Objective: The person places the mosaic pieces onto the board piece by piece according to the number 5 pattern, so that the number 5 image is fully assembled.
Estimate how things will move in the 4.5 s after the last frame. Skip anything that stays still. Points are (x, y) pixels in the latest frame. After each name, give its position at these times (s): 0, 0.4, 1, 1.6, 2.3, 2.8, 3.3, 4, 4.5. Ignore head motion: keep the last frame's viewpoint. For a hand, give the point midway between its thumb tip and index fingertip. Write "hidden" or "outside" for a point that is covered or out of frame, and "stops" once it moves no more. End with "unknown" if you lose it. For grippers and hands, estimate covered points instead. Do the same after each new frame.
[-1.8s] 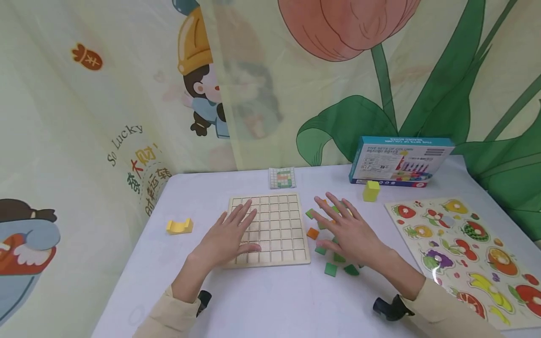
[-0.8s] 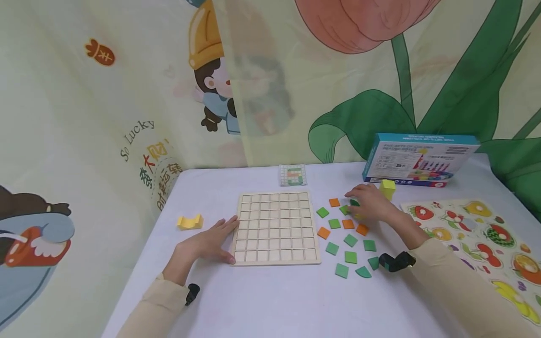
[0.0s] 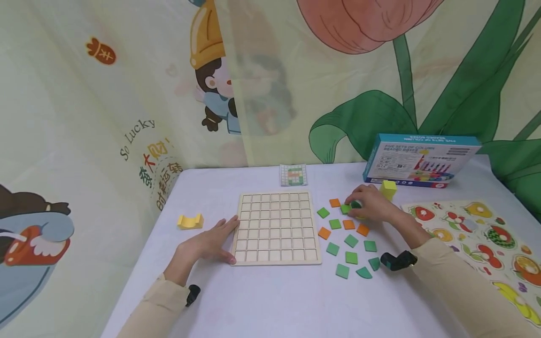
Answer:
light green square tile: (346, 208) (325, 203) (296, 205) stops
light green square tile: (323, 212) (323, 212) (323, 212) (323, 212) (323, 212) (323, 213) (313, 202) (284, 204) (285, 204)
right hand: (345, 210) (325, 205) (296, 207) (295, 206) (324, 209) (324, 213) (313, 203) (285, 205) (286, 206)

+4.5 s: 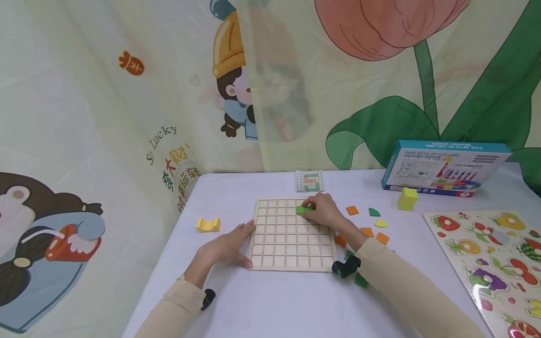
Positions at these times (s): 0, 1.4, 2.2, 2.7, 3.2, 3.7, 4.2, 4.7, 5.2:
light green square tile: hidden (351, 228) (293, 209) stops
right hand: (302, 211) (350, 229) (294, 210) (290, 211) (291, 212) (299, 209) (355, 205) (372, 214) (364, 210)

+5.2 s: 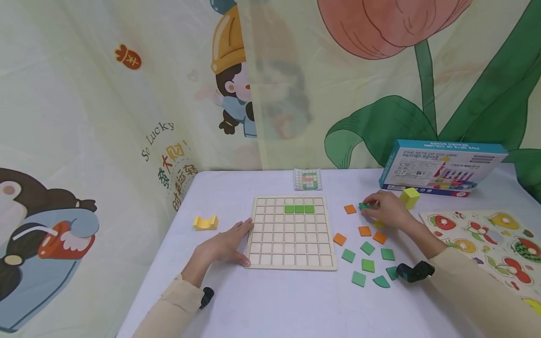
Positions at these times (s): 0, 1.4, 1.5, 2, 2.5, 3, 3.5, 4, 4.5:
dark green quarter-circle tile: (363, 206) (277, 210) stops
orange square tile: (350, 209) (350, 209) (350, 209) (350, 209) (350, 209) (350, 209) (349, 207) (312, 209) (279, 217)
right hand: (362, 209) (277, 212) (277, 212) (278, 210) (307, 199) (350, 209) (351, 209) (314, 211) (281, 219)

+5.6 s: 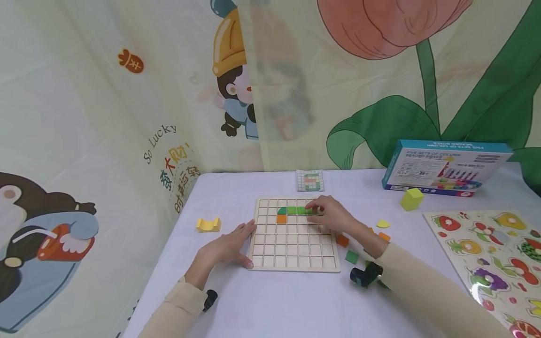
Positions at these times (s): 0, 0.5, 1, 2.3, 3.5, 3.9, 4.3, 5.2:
orange square tile: (368, 232) (368, 232) (366, 230) (282, 227) stops
right hand: (305, 215) (359, 226) (363, 232) (278, 229) (336, 232) (344, 244) (341, 241) (333, 235)

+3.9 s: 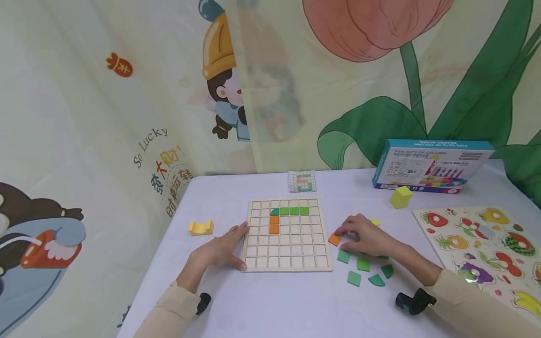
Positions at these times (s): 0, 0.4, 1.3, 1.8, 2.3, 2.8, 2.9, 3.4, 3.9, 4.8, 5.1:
orange square tile: (334, 240) (334, 240) (327, 232) (291, 229) (284, 229) stops
orange square tile: (374, 237) (374, 237) (374, 237) (374, 237) (374, 237) (374, 237) (374, 237) (374, 237) (371, 234) (368, 230) (343, 226)
right hand: (336, 243) (333, 240) (325, 235) (290, 232) (283, 231) (283, 231) (284, 232) (302, 226) (356, 230) (368, 233) (344, 229)

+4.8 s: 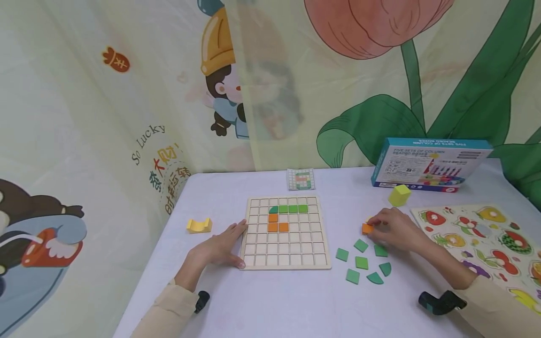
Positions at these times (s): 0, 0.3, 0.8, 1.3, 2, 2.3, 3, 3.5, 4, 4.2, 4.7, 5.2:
orange square tile: (367, 228) (343, 225) (307, 227) (295, 226) stops
yellow quarter-circle tile: hidden hidden hidden hidden hidden hidden (372, 220) (371, 220) (353, 213) (338, 219) (308, 222) (304, 226)
right hand: (367, 232) (343, 227) (307, 230) (295, 228) (294, 229) (300, 228) (368, 222) (368, 223) (351, 216) (335, 220) (306, 223) (304, 226)

